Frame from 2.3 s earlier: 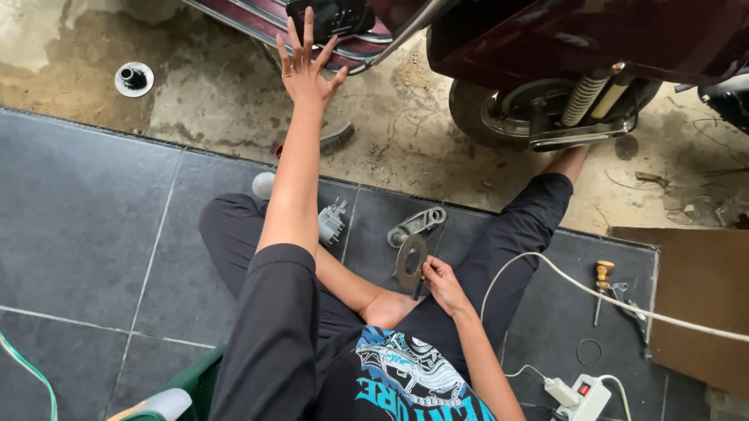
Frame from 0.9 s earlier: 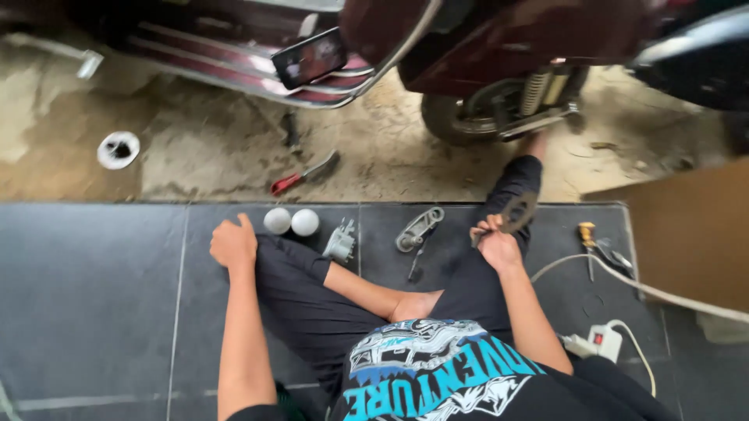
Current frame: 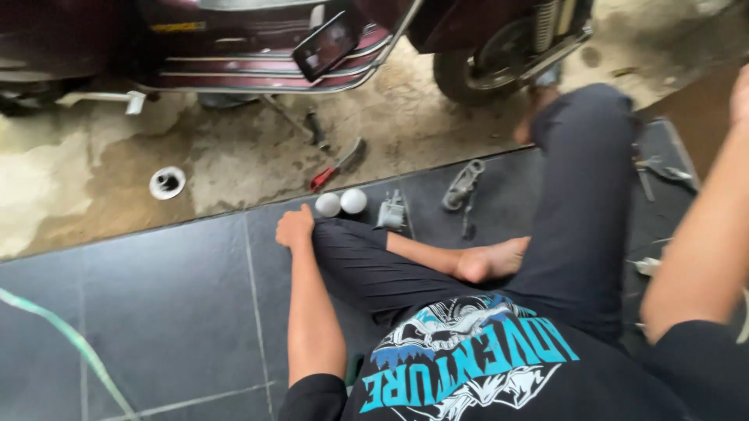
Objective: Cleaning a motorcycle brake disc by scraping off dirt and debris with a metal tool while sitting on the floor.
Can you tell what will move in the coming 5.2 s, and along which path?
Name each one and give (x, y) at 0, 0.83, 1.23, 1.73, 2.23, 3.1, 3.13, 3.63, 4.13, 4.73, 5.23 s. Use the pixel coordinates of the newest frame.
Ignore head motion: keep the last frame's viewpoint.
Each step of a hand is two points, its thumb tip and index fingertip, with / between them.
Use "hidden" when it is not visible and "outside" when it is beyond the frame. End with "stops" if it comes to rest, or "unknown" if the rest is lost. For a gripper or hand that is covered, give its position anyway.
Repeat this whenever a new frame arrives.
round metal disc with toothed hole: hidden hidden (478, 118) (474, 153) (533, 126) (553, 148) (552, 148) (547, 146) (556, 147) (552, 147) (549, 148)
long black-handled wire brush: hidden hidden (525, 89) (555, 89) (636, 54) (588, 64) (589, 65) (595, 54) (599, 76) (599, 70) (602, 85)
left hand: (303, 205)/(293, 221) (288, 207)/(289, 210) (453, 151)/(434, 132) (470, 156)/(450, 132) (568, 174)/(521, 103) (586, 184)/(573, 125) (584, 185)/(570, 133) (577, 185)/(569, 133) (593, 178)/(563, 128) (579, 175)/(562, 139) (579, 177)/(564, 142)

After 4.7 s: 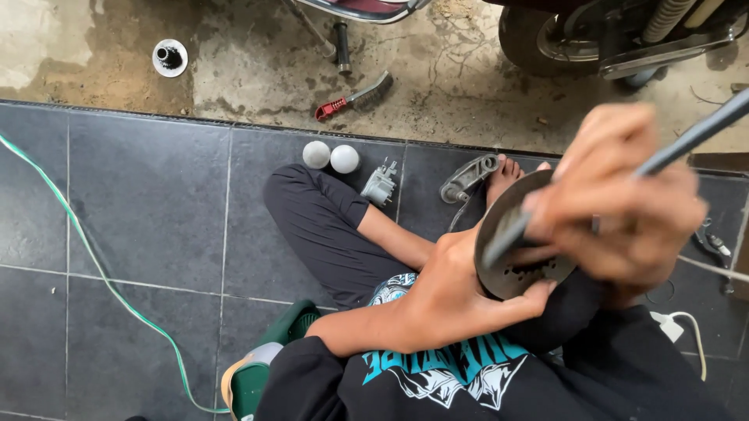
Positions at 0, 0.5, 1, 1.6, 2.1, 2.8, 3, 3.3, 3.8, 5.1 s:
round metal disc with toothed hole: (525, 239) (522, 237) (519, 234) (530, 251) (601, 245) (628, 193) (586, 188) (562, 188) (583, 196) (544, 146)
long black-handled wire brush: (630, 174) (622, 196) (614, 203) (646, 176) (649, 194) (661, 145) (618, 137) (600, 137) (618, 145) (601, 83)
left hand: (538, 288)/(541, 235) (537, 289)/(541, 241) (536, 285)/(534, 247) (545, 300)/(554, 240) (369, 58)/(371, 28) (355, 29)/outside (358, 35)/outside (361, 23)/outside (358, 23)/outside (395, 113)/(363, 64)
right hand: (526, 233)/(543, 227) (519, 243)/(537, 237) (520, 239)/(535, 234) (563, 248)/(586, 219) (639, 231)/(657, 217) (670, 195)/(679, 182) (624, 183)/(636, 170) (602, 171)/(609, 164) (622, 184)/(631, 171) (588, 117)/(603, 100)

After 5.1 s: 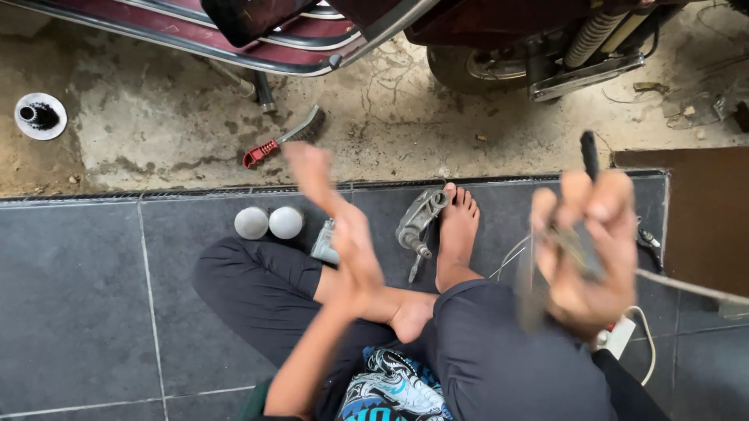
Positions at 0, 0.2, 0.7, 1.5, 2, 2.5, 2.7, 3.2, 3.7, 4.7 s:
round metal disc with toothed hole: (530, 278) (444, 225) (398, 236) (402, 247) (406, 247) (406, 244) (406, 246) (407, 248) (405, 246) (394, 245)
long black-handled wire brush: (585, 210) (488, 183) (436, 187) (445, 197) (464, 195) (457, 197) (474, 177) (467, 179) (467, 173) (444, 168)
left hand: (344, 185)/(296, 137) (420, 282)/(398, 177) (415, 264)/(366, 208) (410, 276)/(385, 208) (411, 274)/(392, 211) (407, 272)/(389, 208) (409, 273)/(395, 210) (412, 261)/(393, 203) (406, 261)/(392, 202) (400, 256)/(374, 202)
right hand: (576, 251)/(590, 231) (469, 194)/(482, 182) (399, 234)/(402, 221) (394, 250)/(401, 242) (403, 240)/(412, 232) (401, 242)/(407, 235) (409, 217)/(421, 216) (405, 220)/(414, 217) (405, 214)/(413, 214) (391, 214)/(396, 208)

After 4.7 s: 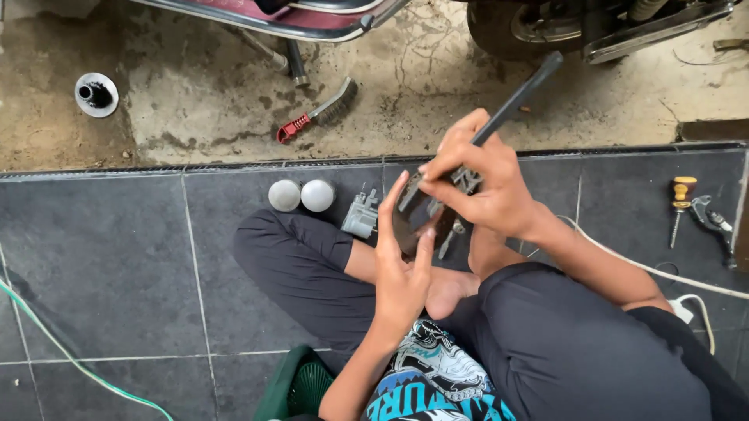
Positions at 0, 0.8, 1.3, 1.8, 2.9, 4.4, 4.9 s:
round metal disc with toothed hole: (425, 215) (429, 218) (431, 219) (429, 219) (427, 226) (426, 224) (431, 199)
long black-handled wire brush: (480, 134) (497, 142) (496, 146) (484, 158) (486, 156) (457, 152) (473, 135)
left hand: (431, 228)/(405, 171) (433, 231)/(416, 175) (431, 229)/(414, 177) (432, 231)/(417, 174) (426, 231)/(417, 181) (421, 234)/(387, 176) (456, 237)/(438, 196)
right hand: (423, 184)/(428, 178) (433, 184)/(440, 180) (434, 186)/(440, 189) (425, 197)/(430, 202) (429, 195)/(430, 193) (422, 204)/(427, 194) (440, 160)/(449, 148)

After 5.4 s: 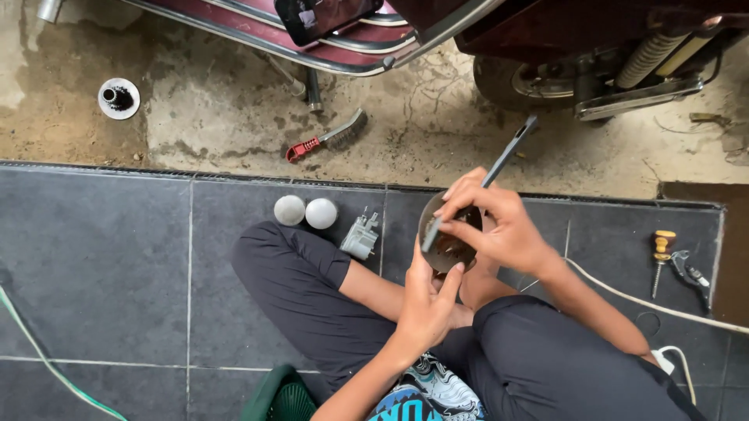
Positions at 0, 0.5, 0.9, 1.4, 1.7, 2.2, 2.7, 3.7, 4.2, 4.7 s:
round metal disc with toothed hole: (449, 232) (442, 236) (440, 237) (439, 238) (438, 237) (438, 238) (440, 240) (431, 237) stops
long black-handled wire brush: (483, 184) (497, 180) (487, 192) (482, 194) (488, 187) (487, 189) (487, 186) (472, 196) (467, 182) (468, 181)
left hand: (460, 270)/(443, 222) (446, 275)/(437, 230) (441, 270)/(434, 231) (429, 262)/(437, 239) (429, 260)/(437, 234) (429, 265)/(431, 239) (428, 264)/(436, 239) (428, 265)/(424, 238) stops
right hand: (443, 230)/(445, 220) (446, 223)/(450, 214) (445, 233)/(447, 228) (433, 233)/(441, 230) (433, 225)/(441, 223) (433, 227)/(441, 227) (431, 229)/(439, 226) (431, 244)/(433, 232) (432, 226)/(435, 217) (430, 227)/(434, 217)

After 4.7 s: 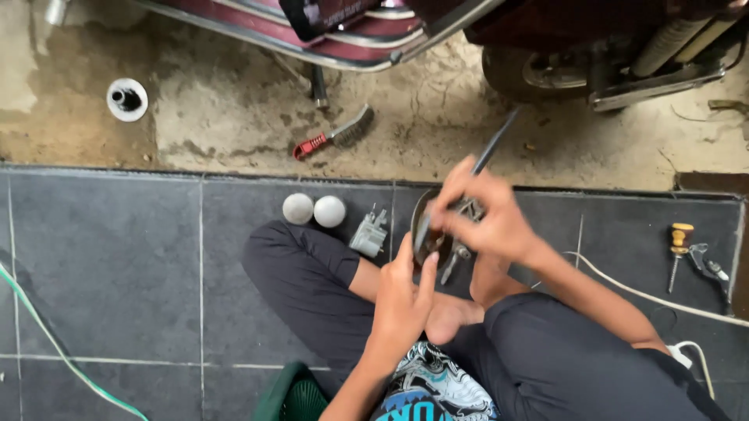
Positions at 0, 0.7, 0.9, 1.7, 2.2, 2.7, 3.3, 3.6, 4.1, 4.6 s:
round metal disc with toothed hole: (432, 232) (429, 225) (431, 223) (455, 229) (448, 216) (460, 225) (459, 232) (456, 235) (455, 234) (447, 236)
long black-handled wire brush: (473, 174) (473, 187) (467, 189) (483, 179) (489, 170) (493, 177) (482, 181) (475, 188) (484, 172) (492, 179)
left hand: (434, 260)/(428, 234) (435, 262)/(435, 223) (434, 253)/(445, 228) (447, 259)/(444, 232) (439, 249)/(435, 222) (443, 259)/(444, 230) (443, 265)/(444, 234) (442, 263)/(442, 236) (440, 265)/(440, 244) (433, 258)/(431, 230)
right hand: (435, 222)/(439, 212) (460, 212)/(452, 176) (451, 207)/(446, 166) (467, 213)/(457, 165) (444, 210)/(461, 144) (448, 235)/(468, 138) (440, 242)/(453, 152) (439, 251)/(435, 168) (437, 228)/(431, 165) (447, 222)/(450, 157)

